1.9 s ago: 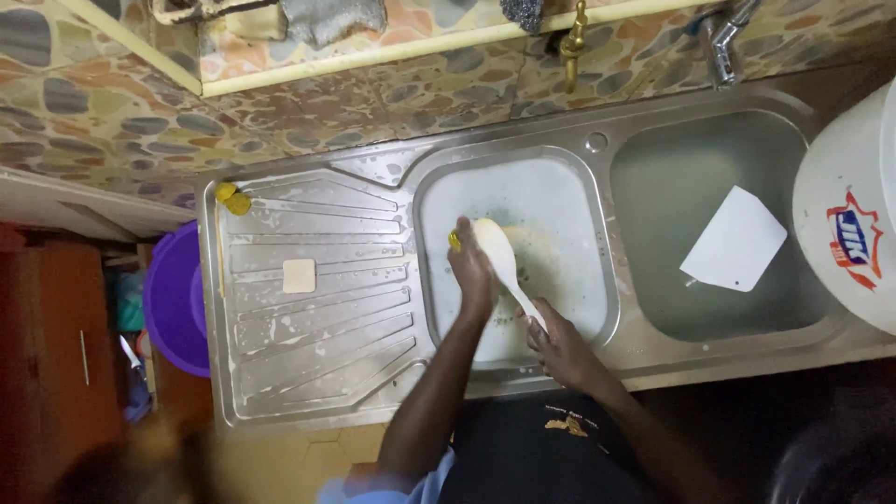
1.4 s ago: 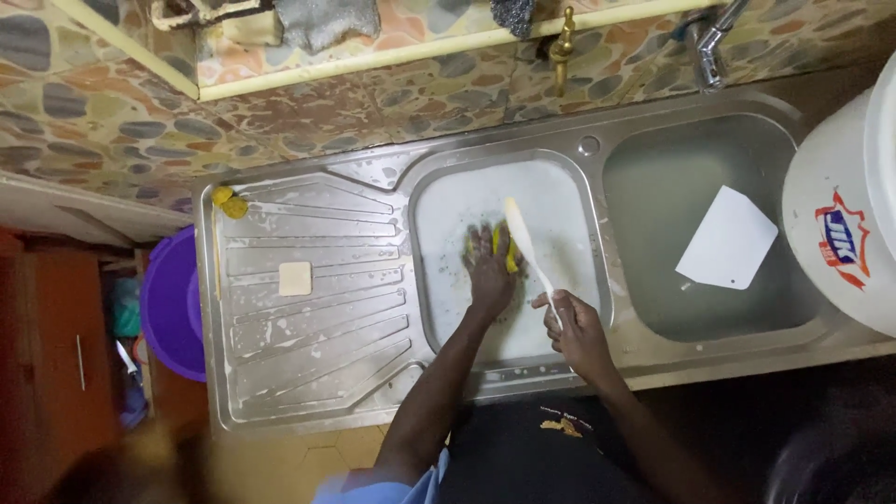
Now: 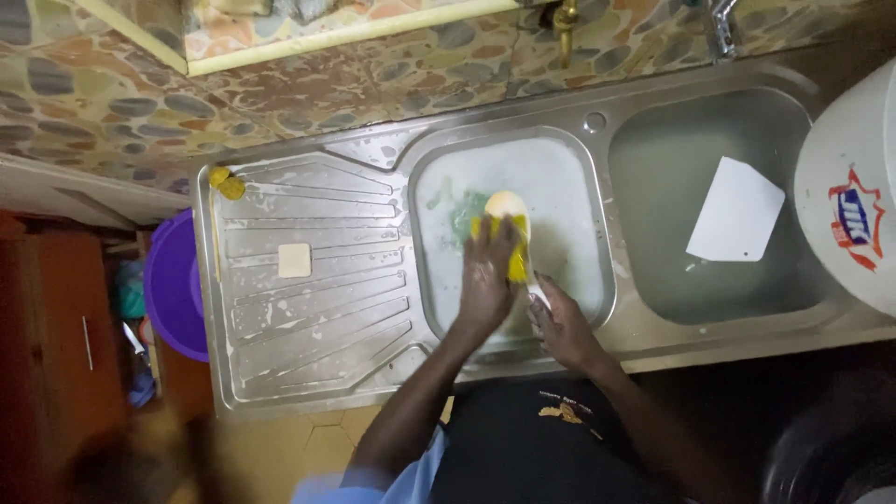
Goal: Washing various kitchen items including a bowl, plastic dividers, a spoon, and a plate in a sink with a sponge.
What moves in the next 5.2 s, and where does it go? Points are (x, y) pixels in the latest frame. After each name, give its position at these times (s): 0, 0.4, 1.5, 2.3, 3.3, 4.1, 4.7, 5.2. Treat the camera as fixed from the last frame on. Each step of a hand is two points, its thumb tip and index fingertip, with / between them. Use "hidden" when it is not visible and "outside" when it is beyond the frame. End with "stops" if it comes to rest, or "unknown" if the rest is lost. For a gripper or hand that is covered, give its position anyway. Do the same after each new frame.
white plastic serving spoon: (526, 263) (521, 259) (524, 286) (533, 250) (540, 249) (514, 267) (523, 299) (510, 299)
yellow sponge: (505, 242) (486, 218) (499, 243) (513, 240) (472, 211) (480, 221) (489, 252) (475, 233)
left hand: (504, 272)/(515, 228) (486, 237)/(484, 197) (503, 252)/(510, 240) (539, 230)/(539, 240) (459, 205)/(475, 205) (489, 225)/(474, 208) (474, 273)/(493, 244) (476, 235)/(479, 216)
right hand: (534, 295)/(520, 273) (531, 298)/(515, 282) (538, 316)/(534, 294) (542, 285)/(539, 261) (549, 283)/(534, 268) (529, 300)/(516, 284) (543, 332)/(529, 314) (531, 325)/(511, 311)

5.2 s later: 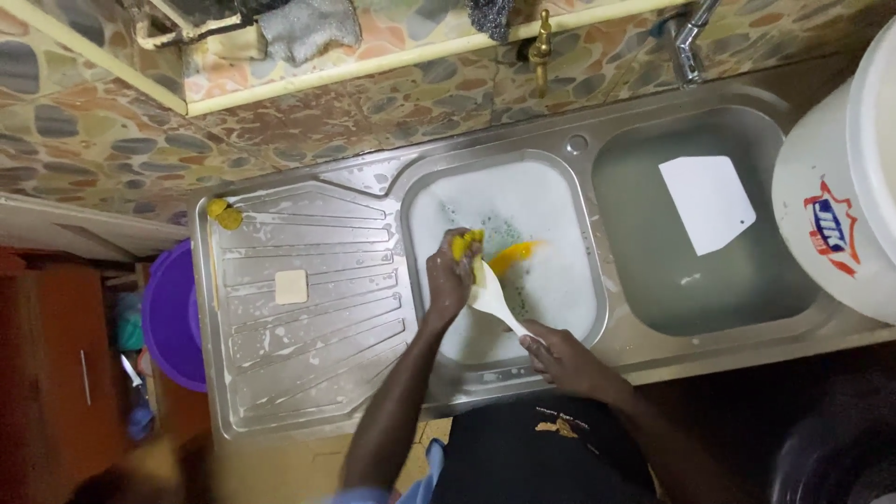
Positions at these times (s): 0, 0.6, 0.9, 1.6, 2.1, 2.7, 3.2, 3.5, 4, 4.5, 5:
white plastic serving spoon: (504, 312) (512, 273) (508, 295) (506, 292) (527, 284) (526, 247) (506, 300) (491, 302) (492, 302) (528, 266) (506, 275)
yellow sponge: (468, 249) (500, 267) (472, 247) (477, 249) (476, 224) (471, 247) (491, 249) (475, 257) (471, 261) (501, 262) (447, 246)
left hand: (469, 251)/(471, 233) (515, 254)/(509, 256) (482, 239)/(472, 222) (477, 235)/(471, 232) (472, 217)/(464, 203) (483, 247)/(465, 235) (511, 245)/(500, 225) (480, 220)/(472, 244) (465, 225)/(466, 236) (499, 265)/(477, 244) (461, 244)/(445, 238)
right hand: (526, 337)/(506, 324) (527, 309)/(516, 306) (526, 324)/(517, 319) (518, 321)/(517, 303) (537, 300)/(518, 318) (526, 275)/(516, 271) (502, 305)/(495, 289) (503, 317)/(487, 305) (501, 317)/(494, 304) (530, 286)/(518, 289) (520, 288)/(510, 301)

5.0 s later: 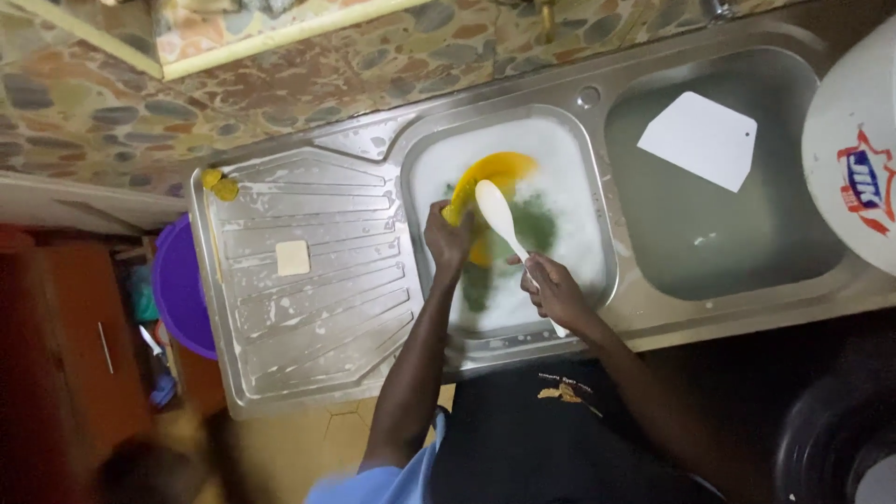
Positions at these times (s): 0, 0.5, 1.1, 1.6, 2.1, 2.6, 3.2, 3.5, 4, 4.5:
white plastic serving spoon: (514, 244) (510, 244) (502, 259) (501, 282) (488, 276) (508, 248) (523, 256) (513, 261) (558, 248) (541, 251)
yellow sponge: (454, 213) (466, 209) (489, 202) (469, 268) (469, 244) (467, 221) (474, 214) (478, 209) (526, 242) (507, 207)
left hand: (467, 211)/(451, 204) (487, 235)/(474, 217) (493, 217)/(483, 211) (504, 259)/(489, 247) (472, 206)/(459, 225) (448, 186)/(473, 198) (516, 204)/(499, 220) (474, 180)/(489, 212) (534, 274)/(512, 220) (485, 235)/(505, 185)
right hand: (528, 256)/(518, 270) (526, 258)/(517, 268) (518, 271)/(504, 282) (517, 285)/(505, 305) (509, 288)/(489, 293) (516, 257)/(502, 272) (542, 262)/(528, 272) (532, 272)/(521, 290) (573, 264)/(557, 273) (557, 268)/(543, 278)

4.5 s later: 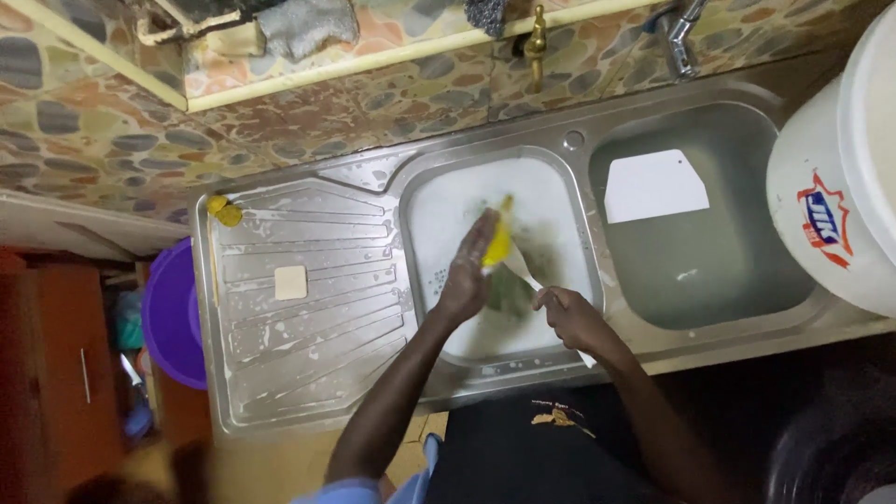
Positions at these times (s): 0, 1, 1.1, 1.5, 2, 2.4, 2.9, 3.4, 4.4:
white plastic serving spoon: (531, 281) (496, 288) (498, 290) (518, 267) (526, 275) (540, 259) (572, 252) (560, 246) (570, 252)
yellow sponge: (498, 238) (442, 227) (442, 238) (500, 250) (528, 260) (527, 278) (486, 269) (445, 249) (504, 314)
left hand: (478, 263)/(496, 218) (433, 217)/(447, 218) (441, 230)/(463, 227) (525, 243)/(499, 229) (531, 262)/(535, 260) (532, 280)/(538, 276) (494, 291)/(483, 254) (469, 255)/(455, 241) (507, 315)/(504, 303)
right hand: (546, 297)/(533, 307) (517, 297)/(513, 323) (516, 296)/(511, 324) (525, 280)/(519, 304) (548, 238)/(537, 251) (574, 205)/(560, 186) (629, 196)/(610, 181) (618, 183)/(589, 177) (643, 191)/(609, 179)

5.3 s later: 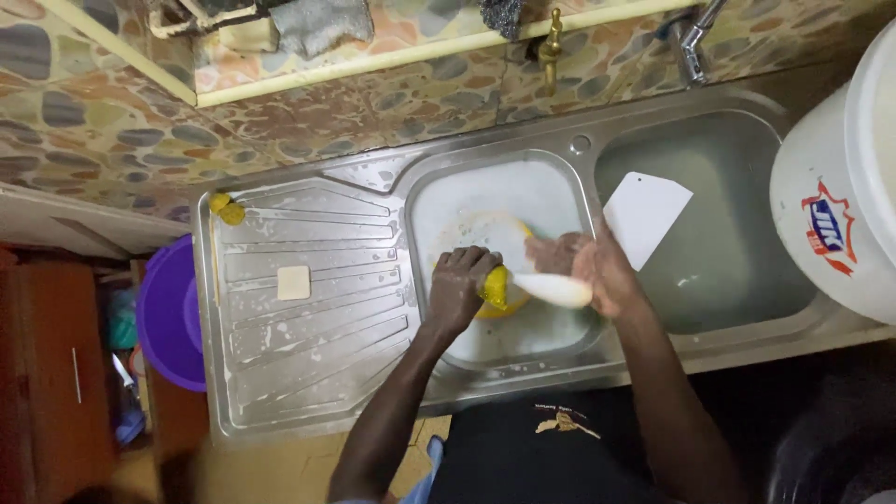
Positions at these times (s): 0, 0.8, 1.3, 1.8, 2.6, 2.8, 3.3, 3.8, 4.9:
white plastic serving spoon: (526, 283) (509, 245) (502, 274) (498, 291) (492, 269) (486, 296) (484, 276) (461, 275) (427, 219)
yellow sponge: (496, 287) (531, 281) (513, 300) (460, 208) (485, 254) (432, 233) (363, 259) stops
left hand: (495, 279)/(499, 262) (527, 281)/(535, 244) (530, 305)/(528, 277) (466, 198)/(473, 205) (497, 245)/(457, 229) (449, 227)/(426, 215) (457, 262)/(461, 258) (479, 268)/(484, 269) (434, 216)/(448, 213)
right hand: (593, 216)/(551, 238) (514, 302)/(513, 284) (519, 312)/(518, 308) (518, 316)/(515, 308) (516, 302)/(513, 281) (508, 318)/(508, 300) (502, 295)/(490, 295) (546, 260)/(536, 258) (559, 259)/(559, 262)

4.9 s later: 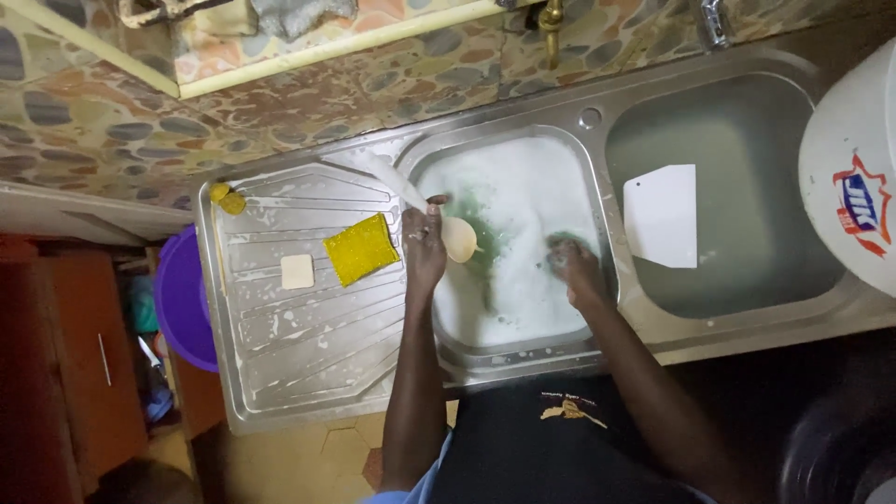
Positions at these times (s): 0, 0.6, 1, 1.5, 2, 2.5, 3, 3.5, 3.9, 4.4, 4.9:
white plastic serving spoon: (423, 207) (454, 225) (473, 249) (547, 207) (495, 250) (521, 244) (593, 248) (673, 234) (691, 230) (715, 181) (715, 181)
left hand: (430, 204)/(445, 199) (465, 219)/(467, 216) (472, 245)/(472, 244) (480, 228)/(476, 238) (465, 231)/(482, 209) (496, 260)/(491, 245) (539, 282)/(540, 259) (499, 280)/(498, 264) (495, 275)/(490, 263) (478, 251)/(433, 233) (471, 256)/(444, 246)
right hand: (564, 242)/(565, 243) (517, 233)/(503, 237) (546, 226)/(516, 232) (570, 248)/(599, 198) (535, 270)/(539, 217) (558, 259)/(571, 214) (560, 248)/(555, 226) (655, 220)/(637, 215) (685, 230)/(663, 233) (631, 237)/(626, 228) (506, 283)/(525, 243)

